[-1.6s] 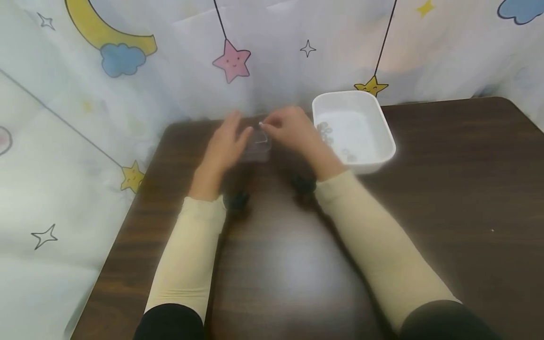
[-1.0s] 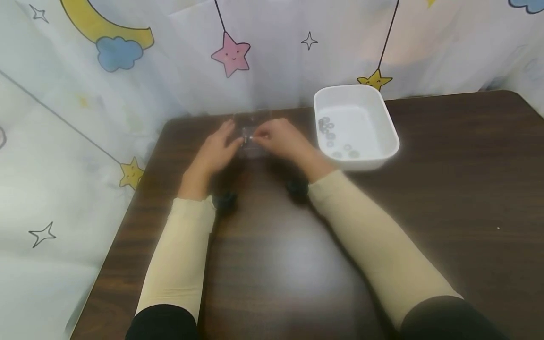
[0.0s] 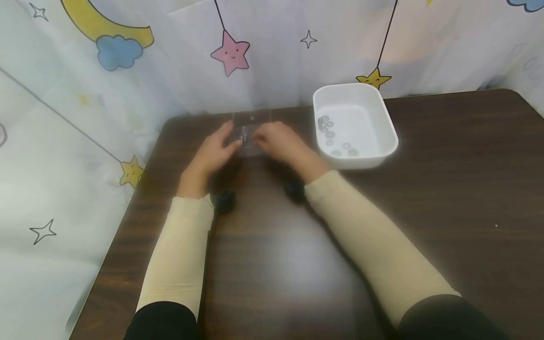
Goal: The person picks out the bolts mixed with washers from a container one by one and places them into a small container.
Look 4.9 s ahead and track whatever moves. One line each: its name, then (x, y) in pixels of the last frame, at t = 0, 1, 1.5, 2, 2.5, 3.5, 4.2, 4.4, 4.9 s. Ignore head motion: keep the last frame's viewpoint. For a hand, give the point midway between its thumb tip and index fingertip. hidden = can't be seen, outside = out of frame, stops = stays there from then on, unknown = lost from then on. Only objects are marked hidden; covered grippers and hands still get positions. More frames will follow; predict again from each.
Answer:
right hand: (255, 140) (255, 141) (255, 141) (255, 141) (255, 135) (307, 80) (324, 87) (324, 100) (325, 117)

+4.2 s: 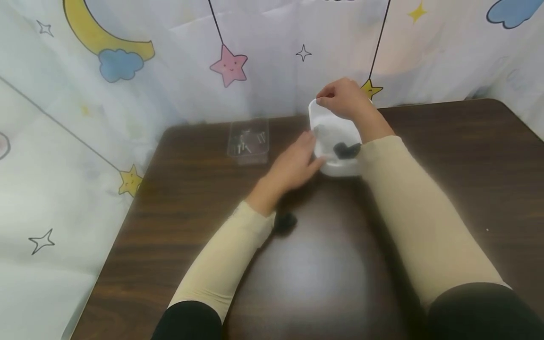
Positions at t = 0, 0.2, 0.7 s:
right hand: (319, 98) (319, 110) (320, 125)

